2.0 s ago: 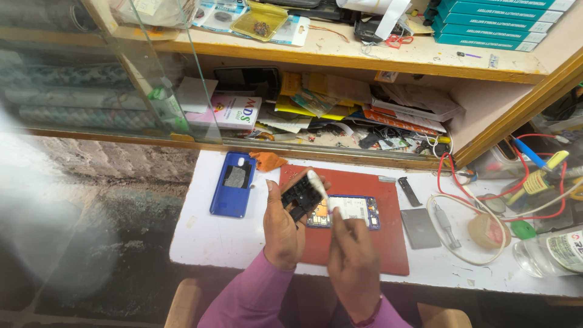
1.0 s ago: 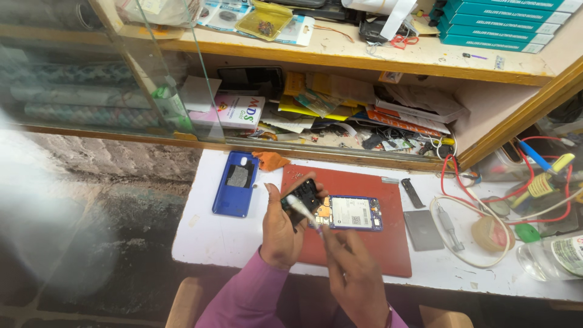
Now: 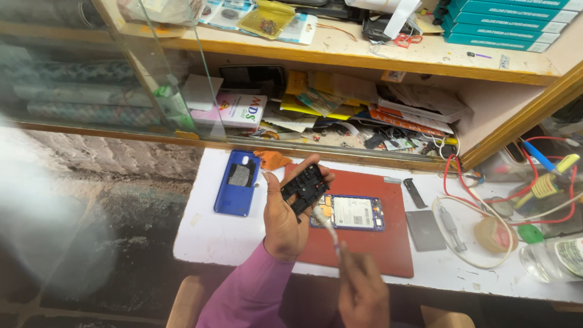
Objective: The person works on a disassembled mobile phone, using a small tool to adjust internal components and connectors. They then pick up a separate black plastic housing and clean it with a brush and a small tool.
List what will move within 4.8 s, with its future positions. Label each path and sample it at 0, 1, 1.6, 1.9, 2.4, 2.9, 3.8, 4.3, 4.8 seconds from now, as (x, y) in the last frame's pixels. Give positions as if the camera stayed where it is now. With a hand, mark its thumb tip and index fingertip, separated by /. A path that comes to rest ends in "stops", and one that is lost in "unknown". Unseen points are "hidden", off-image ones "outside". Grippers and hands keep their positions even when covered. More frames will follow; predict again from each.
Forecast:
black plastic phone housing: (305, 190) (309, 197) (301, 193) (301, 190) (303, 190) (311, 195) (306, 202) stops
white and pink toothbrush: (336, 245) (331, 217) (319, 244) (405, 206) (403, 219) stops
silver precision screwdriver: (450, 225) (450, 225) (450, 225) (450, 225) (444, 215) (427, 203) (326, 195) stops
left hand: (262, 174)/(314, 159) (270, 181)/(321, 169) (260, 182)/(311, 167) (265, 172)/(314, 166) (281, 166)/(319, 170) (281, 167)/(330, 178) (288, 173)/(312, 175) (288, 173)/(322, 184) (288, 173)/(321, 185)
right hand: (344, 271)/(340, 243) (334, 240)/(333, 213) (330, 259)/(322, 240) (406, 214)/(409, 206) (446, 221)/(455, 215) (423, 219)/(424, 190) (316, 202)/(313, 185) stops

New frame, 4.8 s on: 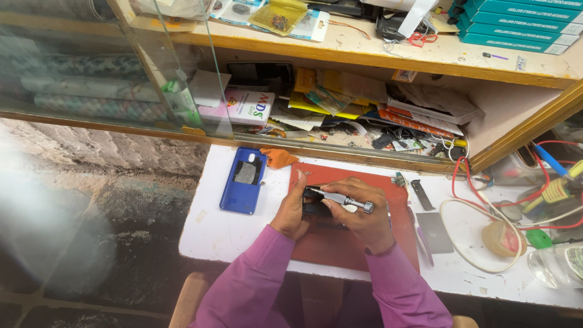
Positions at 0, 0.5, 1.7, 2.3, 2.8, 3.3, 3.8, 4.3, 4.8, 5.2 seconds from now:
black plastic phone housing: (316, 204) (316, 204) (320, 201) (320, 201) (311, 194) (332, 245) (346, 232) (332, 232) stops
silver precision screwdriver: (342, 199) (343, 199) (374, 204) (373, 203) (427, 196) (467, 213) (454, 212) stops
left hand: (298, 174)/(331, 187) (298, 174)/(331, 185) (293, 170)/(341, 185) (293, 170)/(340, 185) (282, 170)/(322, 174) (324, 216)/(336, 233) (342, 204)/(346, 218) (331, 221)/(320, 215) (286, 169)/(279, 155) (290, 156)/(282, 156)
right hand: (326, 204)/(325, 188) (328, 204)/(326, 187) (355, 206)/(354, 191) (356, 205)/(356, 191) (419, 199)/(423, 195) (457, 217)/(466, 206) (459, 226)/(468, 217) (530, 240)/(531, 238) (494, 244)/(502, 240) (470, 258)/(476, 250)

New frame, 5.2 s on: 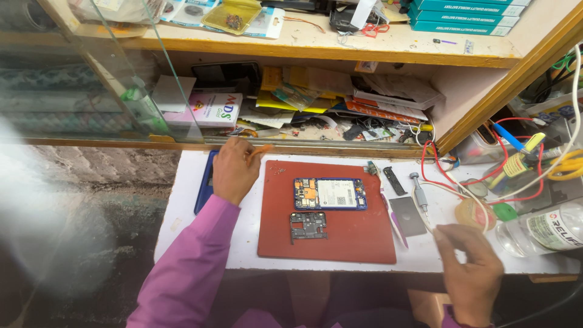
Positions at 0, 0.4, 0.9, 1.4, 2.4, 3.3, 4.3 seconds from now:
silver precision screwdriver: (420, 194) (420, 194) (420, 194) (420, 193) (332, 224) (332, 220) (326, 192)
small orange cloth: (259, 150) (316, 241) (297, 257) (282, 220) (301, 213) (306, 216) (297, 187)
left hand: (262, 154)/(254, 154) (314, 262)/(313, 257) (302, 252)/(303, 251) (291, 222)/(291, 219) (306, 214)/(303, 209) (302, 217)/(304, 211) (296, 185)/(293, 182)
right hand: (438, 236)/(443, 228) (324, 261)/(322, 255) (316, 256)/(310, 255) (419, 203)/(429, 194) (322, 227)/(322, 215) (322, 226)/(322, 215) (313, 195)/(315, 185)

